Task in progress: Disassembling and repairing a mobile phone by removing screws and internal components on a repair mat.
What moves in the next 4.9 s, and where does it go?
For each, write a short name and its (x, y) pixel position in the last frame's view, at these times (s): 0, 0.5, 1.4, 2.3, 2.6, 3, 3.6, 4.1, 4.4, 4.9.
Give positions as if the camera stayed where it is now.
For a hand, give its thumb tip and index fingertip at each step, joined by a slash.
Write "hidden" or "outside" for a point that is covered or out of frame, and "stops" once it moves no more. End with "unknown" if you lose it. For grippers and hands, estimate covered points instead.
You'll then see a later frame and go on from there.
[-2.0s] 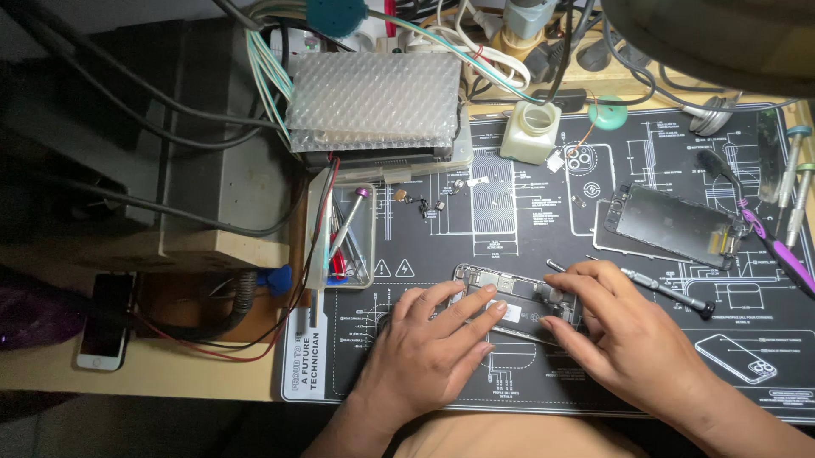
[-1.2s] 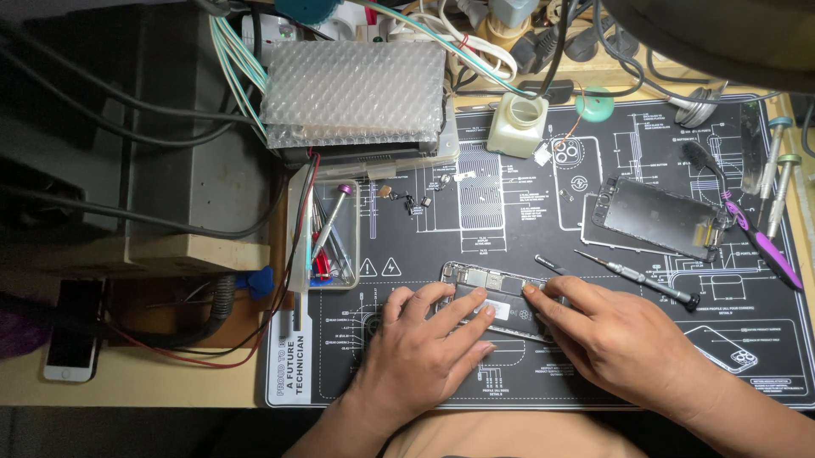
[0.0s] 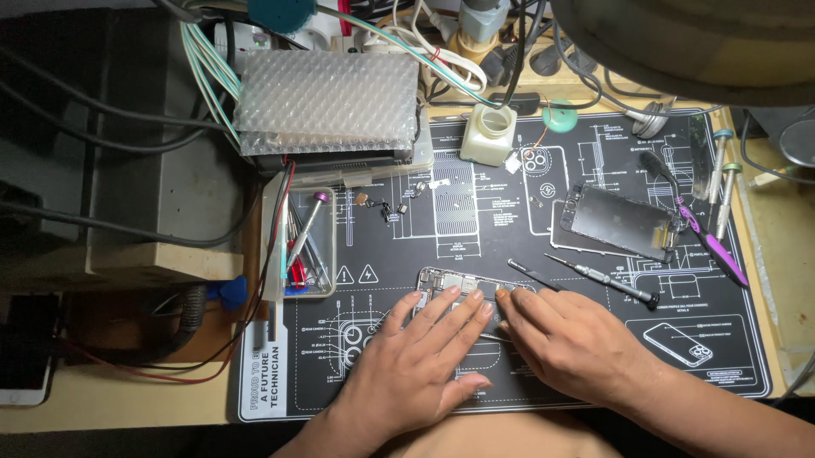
silver precision screwdriver with black cap: (604, 280) (604, 280) (604, 280) (604, 280) (596, 277) (600, 277) (621, 277) (596, 202) (581, 205) (621, 215)
left hand: (492, 381)/(488, 310) (498, 379)/(489, 313) (493, 375)/(485, 311) (518, 364)/(498, 298) (518, 364)/(499, 298) (513, 355)/(500, 298) (508, 347)/(497, 297) stops
right hand: (501, 330)/(500, 295) (559, 241)/(529, 218) (510, 286)/(517, 301) (577, 272)/(582, 275) (604, 291)/(603, 293) (591, 287)/(595, 274) (651, 273)/(618, 268) (563, 212)/(556, 205) (551, 211)/(543, 199) (591, 225)/(572, 215)

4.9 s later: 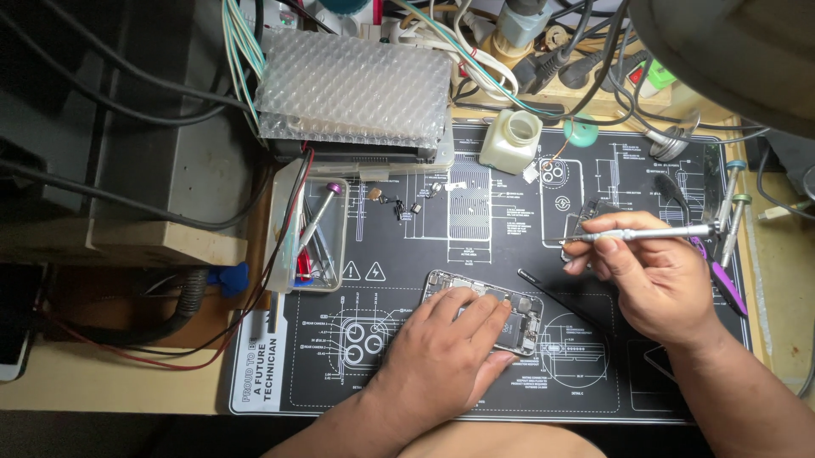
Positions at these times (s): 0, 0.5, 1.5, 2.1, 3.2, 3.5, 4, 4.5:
silver precision screwdriver with black cap: (641, 234) (595, 287) (580, 304) (580, 308) (569, 327) (553, 322) (544, 312) hidden
right hand: (608, 241)/(588, 229) (561, 295)/(551, 290) (548, 309)/(535, 302) (547, 314)/(533, 300) (537, 328)/(529, 308) (529, 330)/(524, 308) (532, 325)/(554, 270) (554, 324)/(569, 326)

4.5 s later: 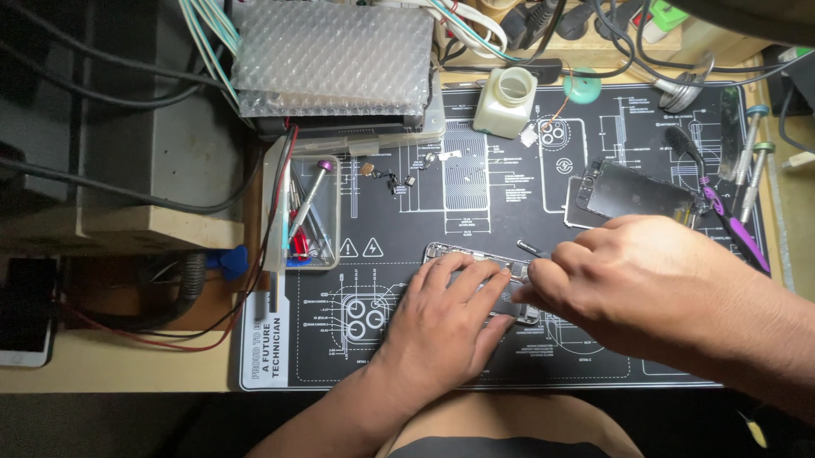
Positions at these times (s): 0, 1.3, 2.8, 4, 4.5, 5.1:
silver precision screwdriver with black cap: hidden hidden (629, 244) (556, 267) (531, 276) hidden
right hand: (555, 290)/(570, 292) (571, 294)/(554, 297) (640, 264)/(642, 237) (567, 286)/(563, 273) (561, 285)/(577, 289) (524, 286)/(534, 284)

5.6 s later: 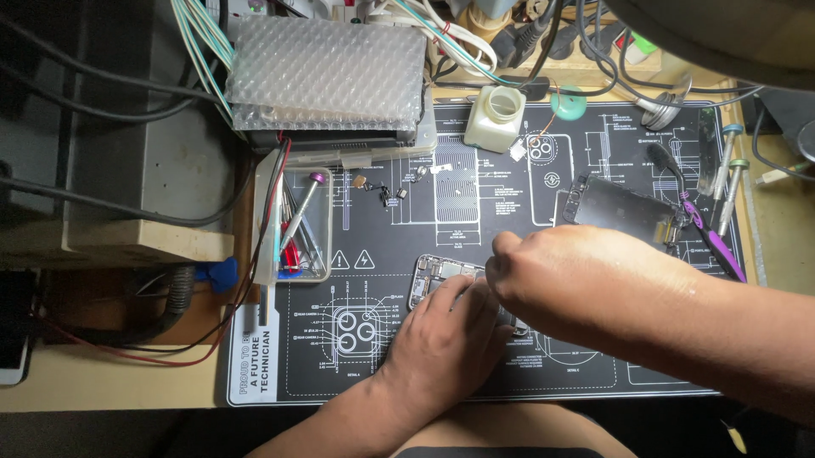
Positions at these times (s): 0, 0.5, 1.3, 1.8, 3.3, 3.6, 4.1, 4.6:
silver precision screwdriver with black cap: hidden hidden hidden (616, 193) (622, 170) (624, 243) (569, 306) (565, 313)
left hand: (498, 323)/(492, 297) (498, 326)/(492, 294) (487, 322)/(491, 297) (504, 329)/(492, 291) (504, 327)/(499, 280) (493, 317)/(492, 285) stops
right hand: (521, 289)/(527, 289) (520, 293)/(514, 288) (512, 292)/(522, 297) (605, 197)/(598, 191) (599, 169)/(590, 164) (595, 260)/(589, 233) (552, 316)/(542, 292) (547, 321)/(537, 302)

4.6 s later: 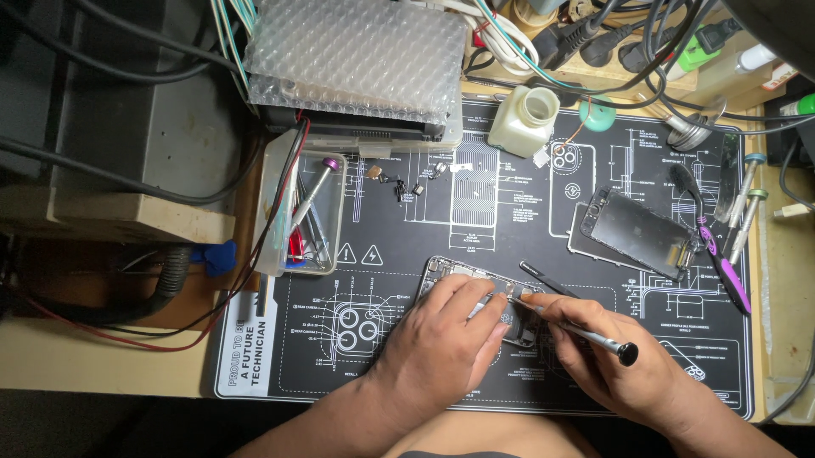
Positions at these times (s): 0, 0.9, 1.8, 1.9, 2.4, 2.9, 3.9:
silver precision screwdriver with black cap: (576, 329) (546, 319) hidden hidden hidden hidden (599, 230)
left hand: (501, 325)/(503, 297) (493, 322)/(499, 304) (501, 326)/(500, 302) (501, 326)/(500, 302) (501, 325)/(499, 302) (504, 325)/(505, 293) (512, 339)/(514, 296)
right hand: (556, 336)/(547, 316) (532, 325)/(521, 303) (560, 325)/(560, 326) (556, 321)/(565, 324) (565, 325)/(560, 328) (576, 326)/(566, 332) (574, 246)/(569, 233)

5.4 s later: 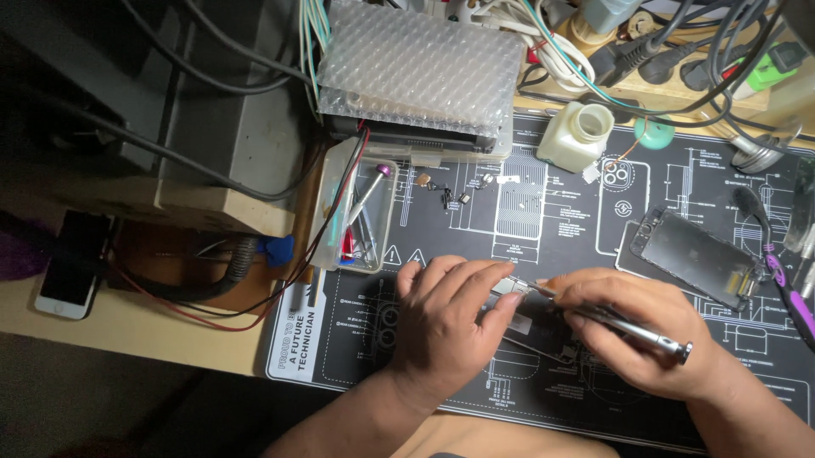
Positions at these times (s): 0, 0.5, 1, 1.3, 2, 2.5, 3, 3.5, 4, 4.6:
silver precision screwdriver with black cap: (618, 323) (604, 335) (611, 336) (607, 336) (637, 323) (649, 316) (801, 276) (734, 242) (704, 258) (668, 268)
left hand: (514, 292)/(511, 270) (504, 287)/(509, 293) (510, 289)/(511, 293) (509, 290)/(513, 296) (505, 282)/(501, 294) (469, 260)/(468, 259) (535, 305)/(536, 306) (531, 247)/(540, 241) (496, 191)/(506, 195) (479, 198)/(505, 193)
right hand: (576, 318)/(561, 305) (566, 330)/(551, 319) (572, 334)/(555, 322) (570, 334)/(551, 319) (592, 325)/(579, 298) (605, 318)/(594, 291) (747, 258)/(729, 267) (728, 248)/(714, 222) (688, 248)/(674, 233) (645, 253)/(638, 238)

